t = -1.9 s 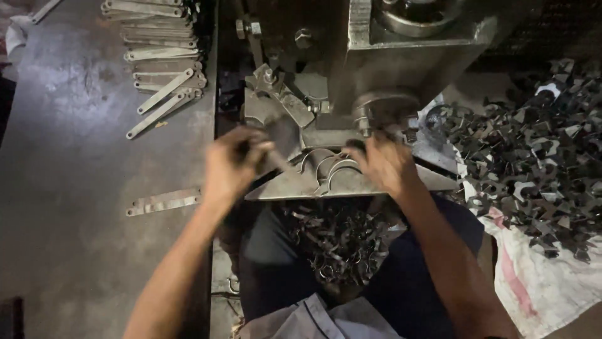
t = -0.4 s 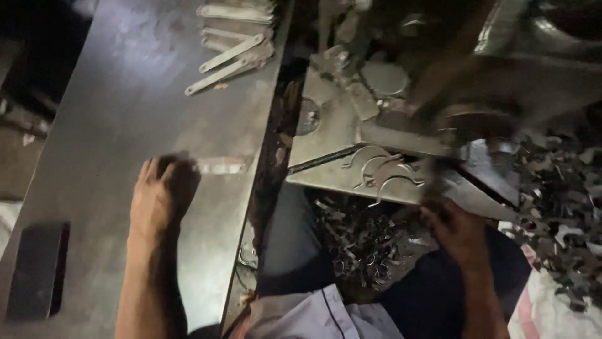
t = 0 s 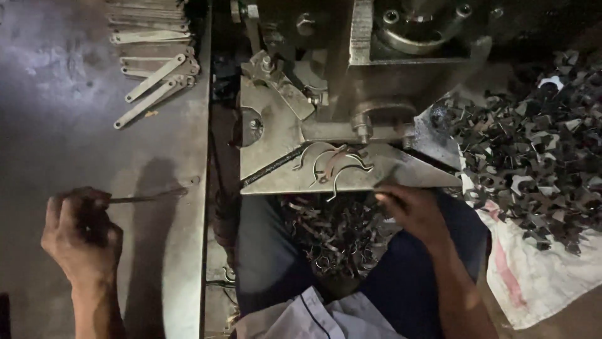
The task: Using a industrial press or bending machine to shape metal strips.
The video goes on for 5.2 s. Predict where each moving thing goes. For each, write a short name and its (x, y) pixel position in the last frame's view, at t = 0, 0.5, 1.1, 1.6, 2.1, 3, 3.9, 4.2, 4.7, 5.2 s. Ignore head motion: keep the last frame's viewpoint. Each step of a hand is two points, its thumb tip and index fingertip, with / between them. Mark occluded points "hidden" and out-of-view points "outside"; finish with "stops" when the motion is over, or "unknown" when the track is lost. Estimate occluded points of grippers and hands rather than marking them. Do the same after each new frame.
flat metal strip: (143, 198) (342, 132) (351, 116) hidden hidden hidden hidden hidden hidden hidden
flat metal strip: (169, 187) (169, 187) (169, 187) (169, 191) (169, 174) (345, 131) (330, 104) (330, 104) hidden hidden
batch of flat metal strips: (153, 58) (153, 58) (153, 58) (153, 58) (153, 58) (153, 58) (153, 58) (153, 58) (146, 46) (153, 44)
left hand: (101, 217)/(104, 199) (313, 115)/(314, 110) (317, 122)/(317, 108) (144, 202)/(139, 187) (129, 205)/(117, 194) (315, 113)/(316, 108) (253, 152)/(256, 130) (165, 136)/(145, 111) (129, 104)/(118, 92) (143, 87)/(138, 74)
right hand: (384, 200)/(382, 189) (373, 147)/(370, 136) (410, 118)/(426, 103) (450, 178)/(444, 179) (400, 199)/(401, 189) (373, 149)/(369, 142) (440, 139)/(442, 138) (409, 169)/(414, 164) (421, 157)/(428, 159) (419, 152)/(427, 153)

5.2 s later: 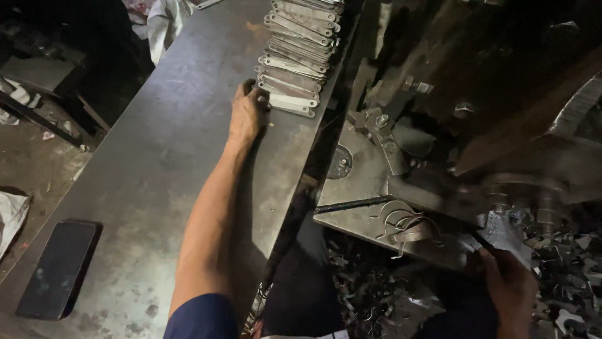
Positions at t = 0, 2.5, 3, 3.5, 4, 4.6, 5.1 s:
left hand: (262, 106)/(264, 95) (230, 99)/(233, 83) (307, 94)/(297, 60) (325, 91)/(314, 42) (326, 74)/(314, 38) (325, 91)/(306, 53) (319, 95)/(310, 53)
right hand: (485, 252)/(492, 256) (471, 241)/(467, 247) (467, 247)/(474, 248) (464, 251)/(470, 251) (468, 250)/(474, 251) (472, 252)/(478, 256) (463, 253)/(470, 259)

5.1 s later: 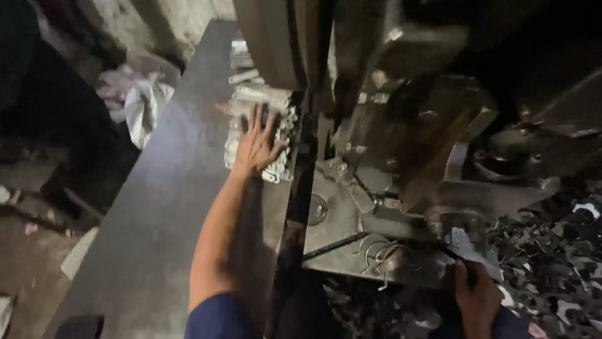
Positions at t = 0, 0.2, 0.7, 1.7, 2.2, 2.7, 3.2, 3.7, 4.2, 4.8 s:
batch of flat metal strips: (259, 143) (262, 146) (261, 142) (258, 151) (254, 158) (256, 186) (261, 223) (264, 225) (267, 214) (259, 224)
left hand: (288, 144)/(272, 110) (294, 148)/(280, 115) (285, 123)/(271, 92) (292, 145)/(280, 109) (294, 148)/(276, 117) (293, 177)/(274, 149) (285, 208)/(270, 185) (291, 192)/(280, 159) (290, 188)/(279, 158) (284, 196)/(273, 167)

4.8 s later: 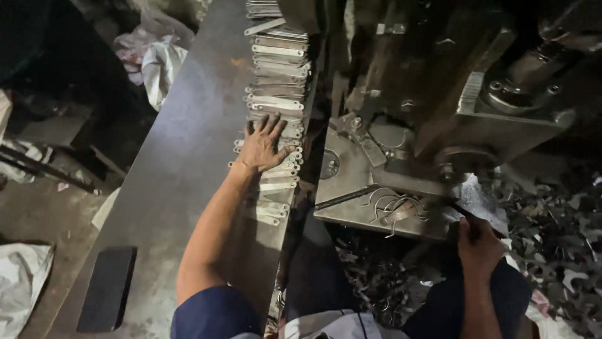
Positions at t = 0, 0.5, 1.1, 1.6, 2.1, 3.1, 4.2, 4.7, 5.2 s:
batch of flat metal strips: (268, 168) (264, 190) (267, 186) stops
flat metal strip: hidden hidden (273, 131) (271, 129) (269, 131) (395, 176) (407, 156) (404, 152) hidden
left hand: (292, 149)/(282, 120) (288, 175)/(276, 143) (272, 133)/(273, 118) (262, 138)/(259, 128) (253, 137)/(254, 134) (383, 160)/(385, 153) (387, 169)/(392, 154) (244, 133)/(250, 123) (252, 133)/(244, 124)
right hand: (463, 219)/(473, 222) (462, 216)/(470, 217) (456, 213)/(463, 214) (457, 214)/(464, 215) (456, 216)/(463, 215) (431, 189)/(419, 184) (462, 170)/(478, 163) (478, 203)/(477, 199) (466, 212)/(468, 207)

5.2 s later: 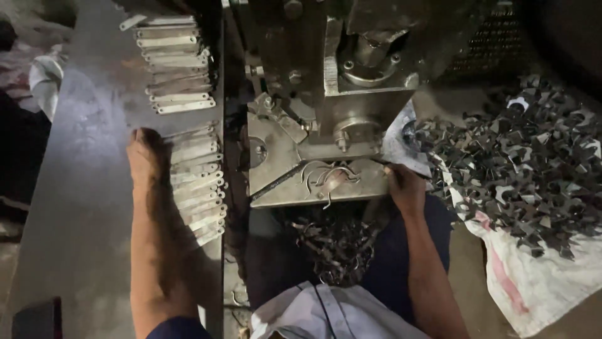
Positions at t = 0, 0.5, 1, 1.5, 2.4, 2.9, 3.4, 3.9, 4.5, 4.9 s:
flat metal strip: (186, 133) (284, 169) (328, 137) (320, 130) hidden hidden hidden hidden hidden hidden
flat metal strip: hidden hidden hidden hidden (225, 149) (325, 132) (316, 131) hidden hidden hidden
flat metal strip: hidden hidden hidden hidden hidden hidden hidden (185, 145) (172, 138) (315, 153)
left hand: (167, 143)/(154, 136) (269, 158)/(273, 149) (306, 141)/(308, 128) (239, 152)/(242, 138) (211, 146)/(215, 134) (301, 132)/(308, 122) (279, 148)/(282, 131) (151, 154)/(156, 148) (135, 147)/(134, 135) (280, 144)/(285, 135)
right hand: (390, 171)/(391, 166) (342, 161)/(356, 138) (374, 135)/(376, 128) (404, 150)/(404, 146) (343, 156)/(351, 139) (375, 140)/(381, 135) (395, 138)/(404, 128) (385, 174)/(390, 169) (379, 172)/(379, 167) (346, 148)/(338, 146)

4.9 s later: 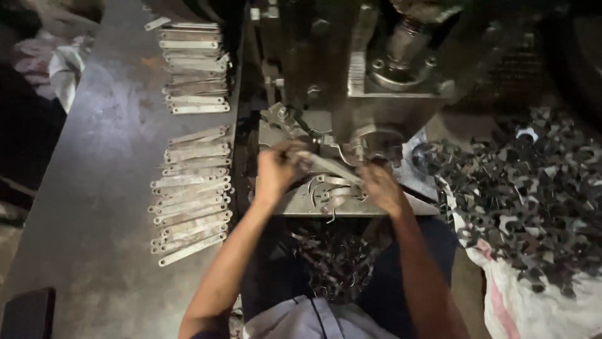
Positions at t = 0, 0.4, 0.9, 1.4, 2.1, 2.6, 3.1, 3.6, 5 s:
flat metal strip: (331, 167) (348, 159) (342, 145) hidden hidden hidden hidden hidden hidden
flat metal strip: hidden hidden hidden (209, 139) (347, 154) (344, 146) hidden hidden hidden
flat metal strip: hidden hidden hidden hidden hidden hidden (209, 143) (277, 161) hidden
left hand: (299, 155)/(305, 146) (325, 159)/(327, 152) (246, 151)/(250, 134) (178, 136)/(182, 141) (322, 145)/(326, 142) (307, 166)/(317, 145) (196, 156)/(193, 152) (270, 156)/(276, 146) (184, 157)/(187, 153)
right hand: (363, 165)/(354, 162) (390, 167)/(403, 153) (412, 180)/(414, 173) (399, 195)/(404, 190) (381, 174)/(378, 164) (405, 164)/(422, 158) (400, 197)/(403, 190) (354, 172)/(364, 159) (398, 194)/(402, 189)

